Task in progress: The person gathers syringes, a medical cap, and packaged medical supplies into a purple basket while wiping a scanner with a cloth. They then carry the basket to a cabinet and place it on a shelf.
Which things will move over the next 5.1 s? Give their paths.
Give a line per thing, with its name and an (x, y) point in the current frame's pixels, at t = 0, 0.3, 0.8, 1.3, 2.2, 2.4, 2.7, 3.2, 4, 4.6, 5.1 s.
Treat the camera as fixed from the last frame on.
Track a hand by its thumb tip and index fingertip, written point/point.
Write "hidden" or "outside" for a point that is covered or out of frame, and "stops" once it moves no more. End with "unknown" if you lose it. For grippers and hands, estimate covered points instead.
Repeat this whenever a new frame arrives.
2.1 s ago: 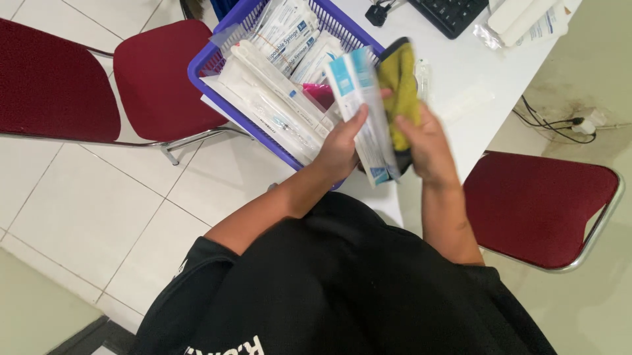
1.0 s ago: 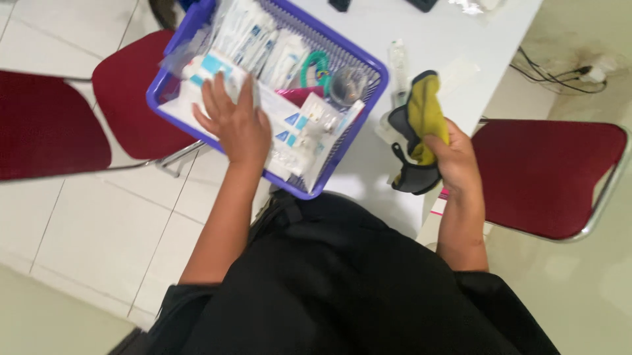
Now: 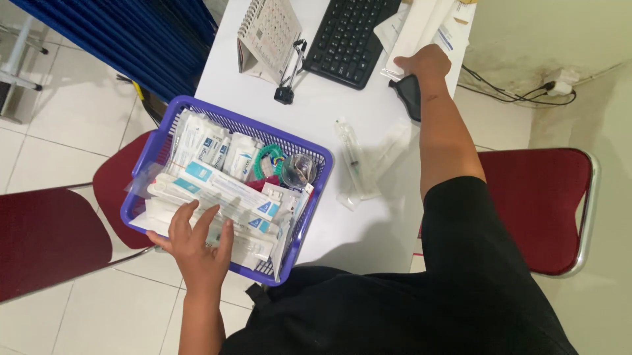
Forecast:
yellow and gray cloth: (408, 94) (408, 117) (398, 188) (296, 292) (285, 279) (301, 305) (416, 262) (388, 251) (381, 277) (250, 290) (252, 297)
long clear IUD packet with white card: (415, 35) (414, 56) (390, 123) (220, 249) (230, 257) (200, 252) (187, 243) (200, 221) (198, 233) stops
syringe in clear wrapper: (351, 158) (351, 158) (351, 158) (351, 158) (351, 158) (351, 158) (351, 158) (351, 158) (369, 210) (281, 332) (216, 305)
left hand: (231, 223)/(219, 211) (239, 223)/(230, 210) (287, 245)/(264, 204) (206, 252)/(254, 222) (237, 265)/(247, 240) (193, 254)/(186, 225) (185, 233)/(122, 223) (206, 227)/(178, 213) (298, 291)/(273, 255) (255, 279)/(258, 245) (207, 279)/(197, 248)
right hand: (395, 63)/(419, 66) (400, 95)/(412, 90) (392, 159)/(397, 157) (288, 265)/(294, 259) (281, 251)/(255, 225) (299, 289)/(274, 264) (438, 267)/(429, 232) (372, 219)/(382, 205) (364, 247)/(376, 248) (261, 304)/(250, 289) (249, 291)/(246, 273)

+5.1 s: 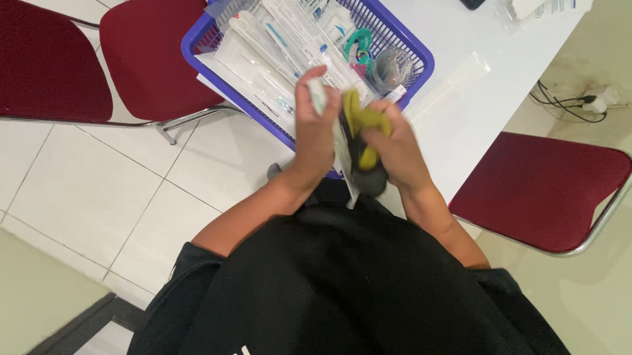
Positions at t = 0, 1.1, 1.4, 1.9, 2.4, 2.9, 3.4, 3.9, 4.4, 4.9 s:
yellow and gray cloth: (363, 140) (447, 140) (453, 139) (454, 115) (371, 99) (385, 152) (392, 74) (372, 121) (460, 137) (500, 78)
syringe in clear wrapper: (334, 133) (316, 63) (291, 33) stops
long white paper-backed packet: (446, 91) (443, 95) (454, 92) (408, 96) (359, 69) (339, 34) (348, 74) (349, 47) (305, 31) (306, 46)
left hand: (342, 97)/(331, 67) (285, 22)/outside (307, 12)/outside (419, 90)/(420, 69) (332, 48)/(376, 62) (335, 34)/(345, 28) (333, 41)/(364, 53) (341, 31)/(372, 12) (298, 21)/outside (313, 38)/outside
right hand: (364, 132)/(365, 114) (435, 123)/(429, 91) (445, 114)/(438, 105) (409, 137)/(402, 132) (370, 98)/(359, 82) (388, 139)/(379, 127) (405, 49)/(402, 26) (379, 121)/(362, 101) (459, 105)/(460, 94) (514, 20)/(559, 12)

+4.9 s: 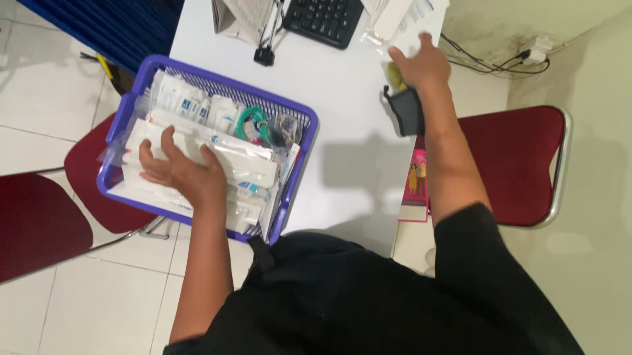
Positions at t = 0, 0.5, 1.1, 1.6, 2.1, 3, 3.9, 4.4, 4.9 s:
yellow and gray cloth: (404, 101) (383, 63) (389, 159) (359, 195) (381, 209) (352, 223) (409, 184) (423, 175) (446, 183)
long clear Copper T packet with white card: (391, 18) outside (376, 76) (321, 141) (361, 159) (248, 259) (218, 192) (225, 201) (223, 241)
long clear packet with white backing: (375, 8) outside (414, 56) (389, 143) (389, 143) (389, 143) (375, 128) (366, 126) (397, 123)
square white packet with blue logo: (419, 15) outside (408, 88) (376, 153) stops
left hand: (204, 150)/(167, 130) (211, 148)/(188, 136) (220, 157)/(200, 145) (246, 180)/(227, 168) (325, 204)/(306, 179) (279, 205)/(283, 186) (205, 194)/(230, 179) (230, 182)/(244, 164) (299, 190)/(286, 153)
right hand: (390, 52)/(426, 31) (355, 31)/outside (348, 143)/(361, 99) (322, 186)/(323, 147) (365, 181)/(371, 163) (356, 185)/(349, 180) (392, 154)/(411, 132) (389, 147)/(403, 140) (431, 144)/(432, 146)

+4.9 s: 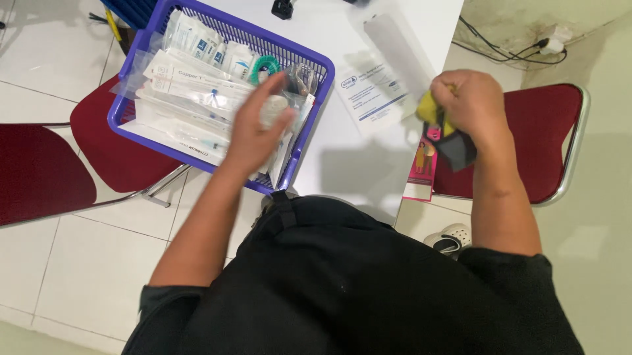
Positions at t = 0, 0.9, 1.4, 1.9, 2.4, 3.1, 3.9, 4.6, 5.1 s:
yellow and gray cloth: (446, 130) (366, 176) (324, 166) (422, 139) (408, 142) (360, 164) (301, 104) (315, 172) (303, 146)
long clear packet with white backing: (400, 57) (292, 97) (288, 115) (224, 81) (230, 63) (210, 76) (210, 76) (210, 76) (243, 87)
square white packet with blue logo: (373, 91) (373, 91) (373, 91) (373, 91) (381, 89) (313, 84) (265, 112) (122, 77) (185, 69)
left hand: (295, 113)/(285, 72) (279, 88)/(283, 71) (266, 87)/(285, 76) (182, 52)/(135, 20) (268, 95)/(259, 71) (346, 111)/(339, 93) (253, 132)/(262, 119) (97, 105)/(82, 88) (169, 95)/(160, 80)
right hand: (433, 88)/(435, 93) (359, 148)/(339, 140) (310, 119)/(302, 98) (412, 91)/(433, 78) (393, 118)/(426, 102) (344, 150)/(338, 135) (306, 73)/(292, 54) (327, 138)/(325, 118) (301, 94)/(306, 63)

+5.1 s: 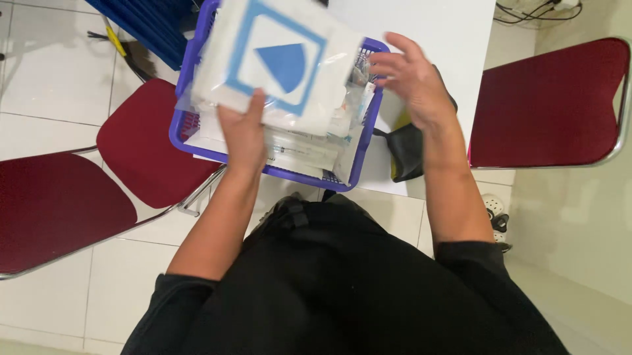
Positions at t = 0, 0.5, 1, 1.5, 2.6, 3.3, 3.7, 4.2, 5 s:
purple plastic basket: (279, 97) (279, 97) (279, 97) (274, 79) (312, 165) (391, 273) (425, 292) (466, 315) (496, 332)
long clear packet with white backing: (301, 76) (294, 82) (257, 70) stops
square white packet with blue logo: (278, 61) outside (290, 74) (319, 101) stops
glass cabinet door with pale frame: hidden hidden hidden (487, 318) (487, 318) (487, 318) (487, 318) (487, 318) (461, 129)
left hand: (256, 91)/(241, 78) (311, 89)/(293, 52) (196, 89)/(208, 78) (164, 54)/(180, 64) (210, 111)/(211, 116) (344, 187)/(343, 191) (407, 206)/(405, 206) (490, 206)/(481, 214) (457, 203)/(471, 192)
right hand: (390, 69)/(387, 38) (414, 20)/outside (339, 84)/(361, 43) (370, 102)/(365, 102) (413, 243)/(422, 227) outside outside outside outside

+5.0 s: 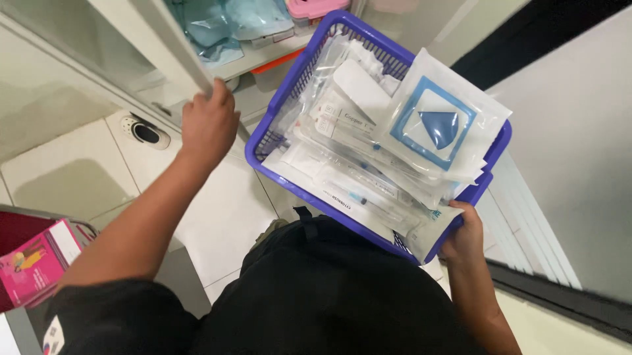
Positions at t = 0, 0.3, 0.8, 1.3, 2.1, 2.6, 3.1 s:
purple plastic basket: (378, 138) (368, 129) (369, 95) (473, 24) (474, 5) (581, 50) hidden
glass cabinet door with pale frame: (114, 54) (97, 126) (99, 186) (99, 174) (115, 211) (166, 110) (120, 120)
left hand: (236, 117)/(225, 93) (209, 185)/(195, 161) (184, 258)/(160, 246) (189, 271)/(148, 279) (223, 247)/(181, 254) (263, 202)/(232, 188) (268, 198)/(234, 185)
right hand: (456, 202)/(440, 188) (445, 197)/(427, 181) (441, 154)/(425, 128) (513, 25)/outside outside (630, 66)/(605, 50) (479, 70)/(481, 64)

